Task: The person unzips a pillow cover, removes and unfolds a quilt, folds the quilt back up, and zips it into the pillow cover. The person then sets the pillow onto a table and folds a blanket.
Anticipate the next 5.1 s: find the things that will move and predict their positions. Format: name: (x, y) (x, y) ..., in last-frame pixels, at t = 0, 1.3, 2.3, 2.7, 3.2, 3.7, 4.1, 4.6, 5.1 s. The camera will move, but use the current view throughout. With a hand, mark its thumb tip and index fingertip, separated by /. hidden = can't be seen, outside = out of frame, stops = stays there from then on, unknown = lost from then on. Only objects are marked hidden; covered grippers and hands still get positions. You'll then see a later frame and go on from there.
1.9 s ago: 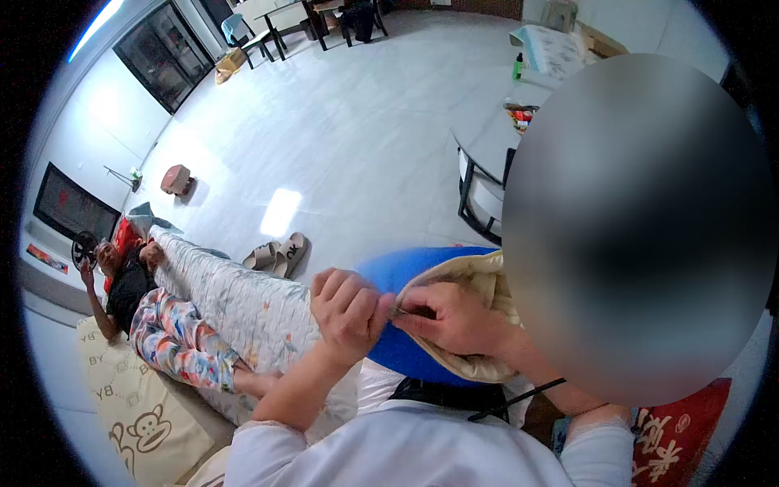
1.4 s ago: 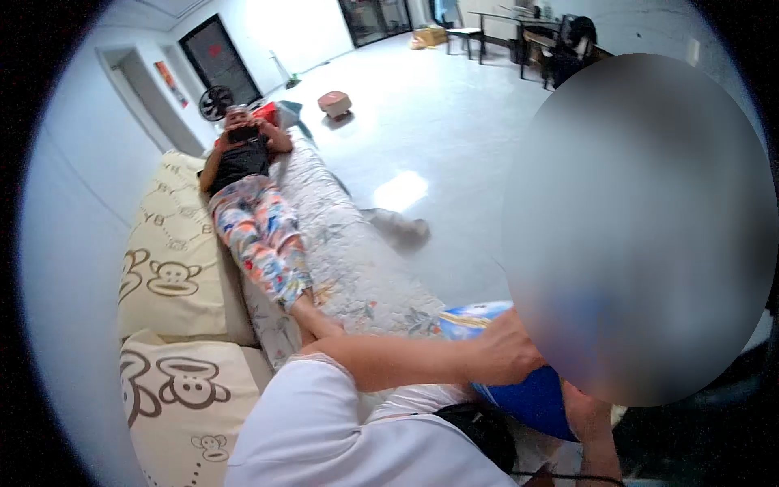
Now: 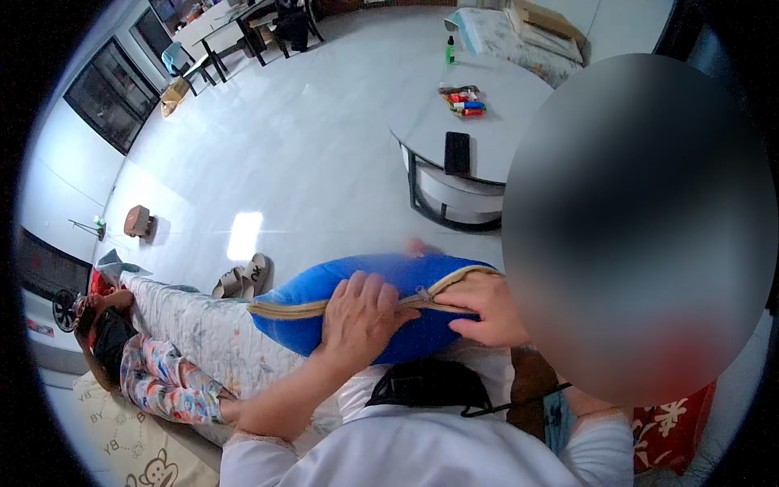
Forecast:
blue zippered pillow: (383, 307) (357, 320) (369, 312) (381, 309) (390, 298) (402, 281) (409, 283) (390, 303) (349, 301)
left hand: (416, 319)/(392, 299) (405, 324)/(398, 311) (402, 326)/(394, 308) (418, 331)/(409, 314) (422, 323)/(419, 310) (428, 312)/(430, 291) (440, 298)/(432, 293) (409, 303)/(395, 297) (236, 320)/(234, 292)
right hand: (456, 324)/(441, 300) (435, 348)/(433, 333) (426, 344)/(417, 315) (428, 345)/(431, 330) (441, 316)/(433, 289) (447, 309)/(449, 299) (457, 297)/(458, 293) (519, 269)/(521, 265) (448, 310)/(452, 280)

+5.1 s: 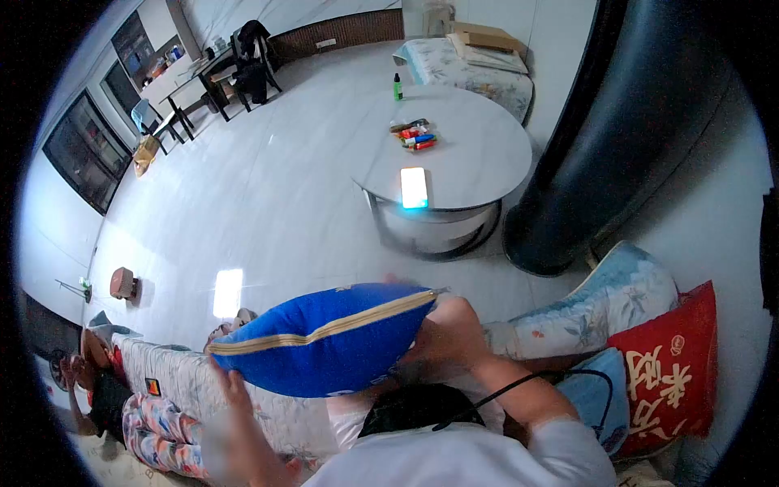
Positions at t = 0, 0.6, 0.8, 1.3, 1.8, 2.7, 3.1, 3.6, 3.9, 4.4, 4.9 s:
blue zippered pillow: (323, 338) (386, 336) (394, 338) (409, 289) (481, 121) (482, 152) stops
light blue cartoon blanket: (592, 397) (592, 397) (592, 397) (592, 397) (592, 397) (592, 397) (592, 397) (592, 397) (595, 409) (600, 339) (385, 356)
left hand: (225, 368)/(221, 343) (319, 341)/(314, 336) (328, 352)/(338, 352) (322, 318)/(332, 300) (219, 392)/(211, 391) (261, 285)/(244, 255) (368, 303)/(374, 273) (376, 352)/(377, 344) (375, 353)/(375, 347) (396, 347)/(397, 341) (305, 364)/(321, 353)
right hand: (415, 335)/(416, 307) (429, 316)/(438, 296) (441, 336)/(450, 313) (487, 326)/(469, 313) (496, 147)/(495, 146) (491, 184)/(488, 193) (571, 334)/(580, 328) (588, 383)/(612, 379) (560, 412)/(592, 396) (638, 354)/(647, 341) (476, 310)/(473, 299)

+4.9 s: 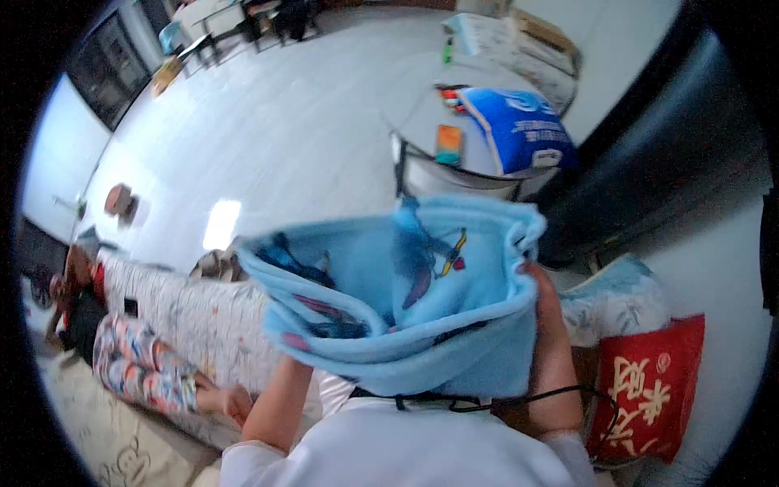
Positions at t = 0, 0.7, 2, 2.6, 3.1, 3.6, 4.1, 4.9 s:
light blue cartoon blanket: (402, 298) (402, 302) (416, 283) (444, 284) (439, 159) (409, 320) (384, 318) (371, 287)
left hand: (309, 295)/(327, 286) (352, 273)/(345, 264) (417, 321)/(419, 282) (340, 240)/(337, 239) (99, 187)/(88, 161) (246, 334)/(241, 327) (285, 345)/(289, 336) (161, 263)/(158, 256)
right hand: (516, 263)/(506, 256) (471, 315)/(471, 300) (439, 312)/(444, 285) (524, 281)/(531, 269) (722, 246)/(711, 239) (589, 318)/(586, 314) (592, 268)/(594, 263) (659, 201)/(660, 193)

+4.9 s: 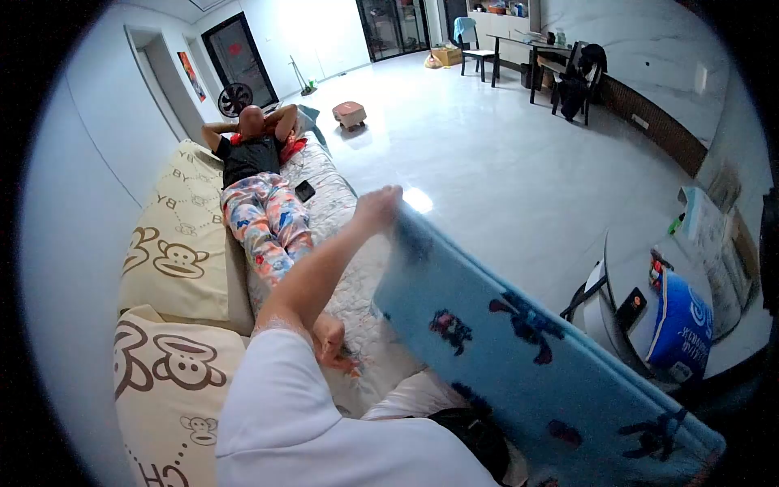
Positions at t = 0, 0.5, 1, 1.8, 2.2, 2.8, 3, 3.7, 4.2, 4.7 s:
light blue cartoon blanket: (536, 365) (513, 364) (488, 361) (518, 394) (501, 389) (535, 354) (544, 357) (533, 408) (534, 394) (528, 392)

